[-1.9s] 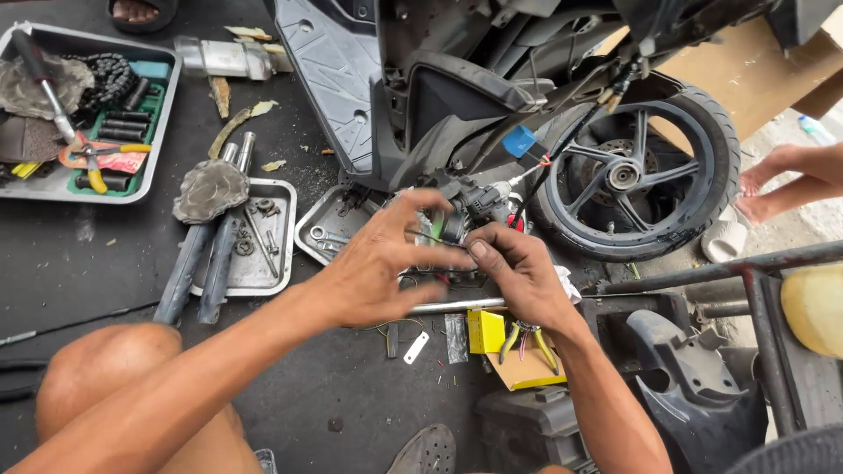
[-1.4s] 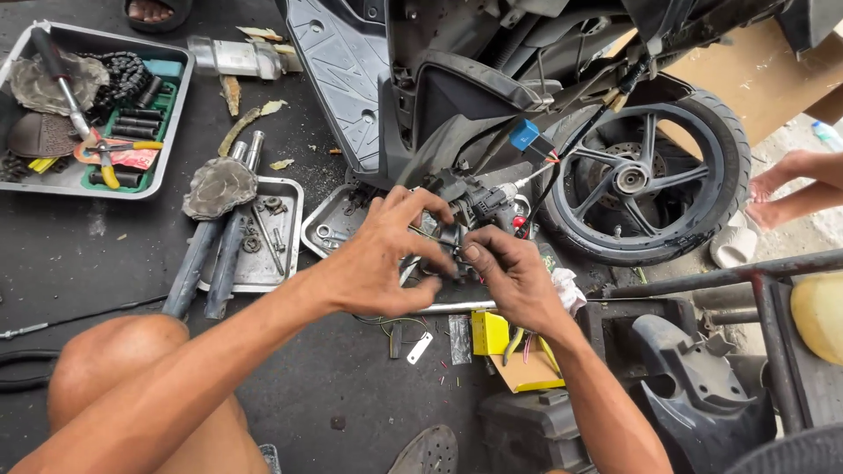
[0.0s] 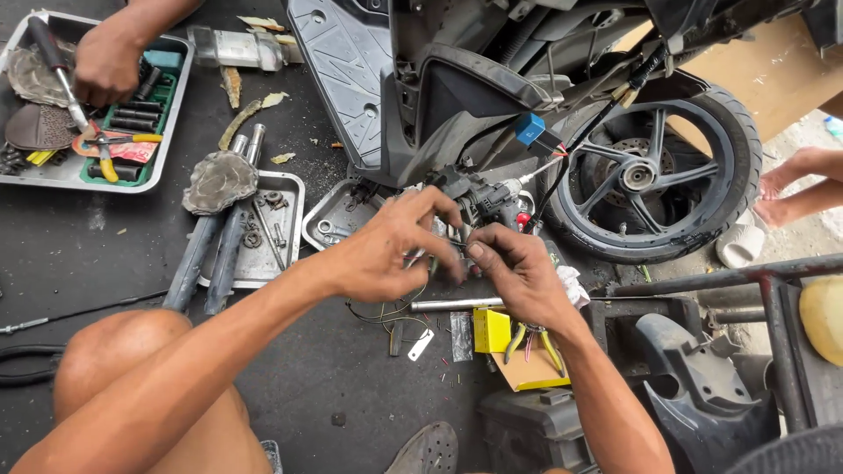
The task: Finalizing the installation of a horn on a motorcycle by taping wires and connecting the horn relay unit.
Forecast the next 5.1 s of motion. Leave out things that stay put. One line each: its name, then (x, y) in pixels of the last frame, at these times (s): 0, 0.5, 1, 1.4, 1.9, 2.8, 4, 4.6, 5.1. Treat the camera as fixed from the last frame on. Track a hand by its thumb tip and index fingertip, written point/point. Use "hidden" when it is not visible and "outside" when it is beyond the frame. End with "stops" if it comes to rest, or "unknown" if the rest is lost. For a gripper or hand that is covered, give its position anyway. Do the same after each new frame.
black electrical tape roll with green core: (452, 245) (448, 224) (461, 203) (453, 217) (444, 233) hidden (464, 215) (445, 223) (429, 197)
black horn relay wiring harness: (468, 246) (458, 257) (465, 250) (465, 245) (454, 266) (466, 251) (468, 247) (454, 255) (457, 233)
left hand: (424, 265)/(451, 285) (463, 288)/(461, 186) (435, 252)/(451, 224) (420, 272)/(442, 276) (436, 290)/(455, 206) (416, 254)/(450, 265) (443, 265)/(466, 260) (427, 259)/(448, 178) (448, 205)/(442, 204)
right hand: (474, 247)/(462, 255) (455, 260)/(454, 264) (477, 250)/(465, 261) (476, 248)/(461, 248) (451, 269)/(447, 272) (478, 250)/(462, 257) (471, 253)/(460, 265) (460, 253)/(448, 264) (460, 241)/(453, 243)

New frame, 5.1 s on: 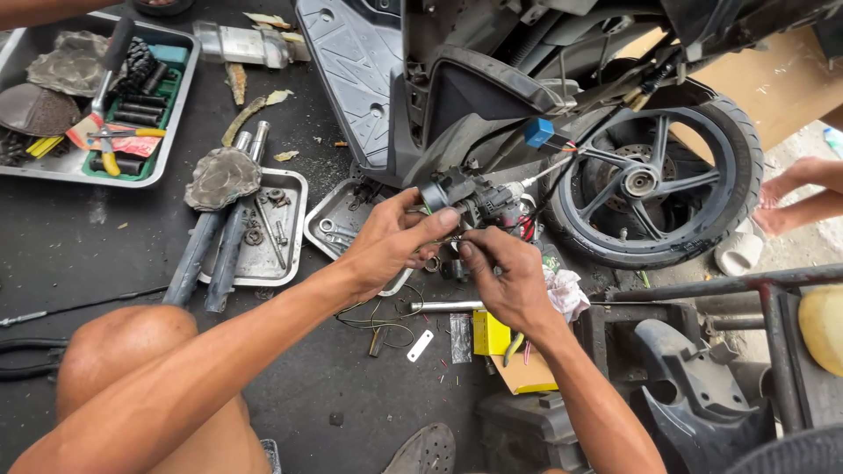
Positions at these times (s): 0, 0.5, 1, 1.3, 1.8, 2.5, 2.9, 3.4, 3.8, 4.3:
black electrical tape roll with green core: (436, 201) (465, 247) (439, 227) (447, 220) (459, 223) (448, 220) (449, 200) (471, 262) (449, 217) (452, 227)
black horn relay wiring harness: (462, 237) (434, 249) (450, 257) (461, 261) (460, 256) (456, 255) (469, 235) (443, 245) (457, 245) (476, 237)
left hand: (456, 210)/(449, 209) (437, 229)/(460, 216) (433, 268)/(434, 211) (473, 250)/(452, 209) (430, 243)/(446, 188) (430, 255)/(446, 200) (454, 226)/(459, 190) (440, 244)/(481, 223) (450, 256)/(442, 212) (466, 279)/(476, 192)
right hand: (465, 245)/(458, 247) (461, 262)/(447, 274) (454, 258)/(442, 265) (449, 263)/(442, 263) (466, 262)/(457, 274) (458, 257)/(450, 258) (477, 240)/(466, 244) (463, 260)/(452, 264) (465, 247)/(455, 252) (480, 242)/(473, 252)

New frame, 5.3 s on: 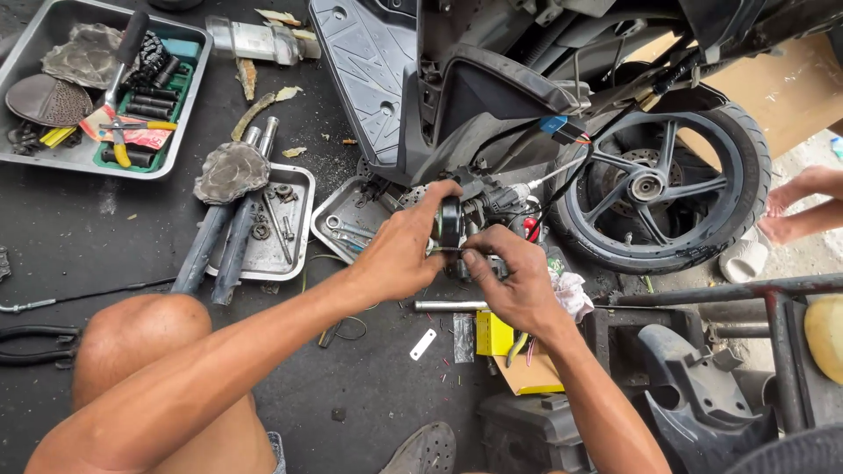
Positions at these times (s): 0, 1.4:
left hand: (447, 260)/(460, 191) (458, 259)/(454, 168)

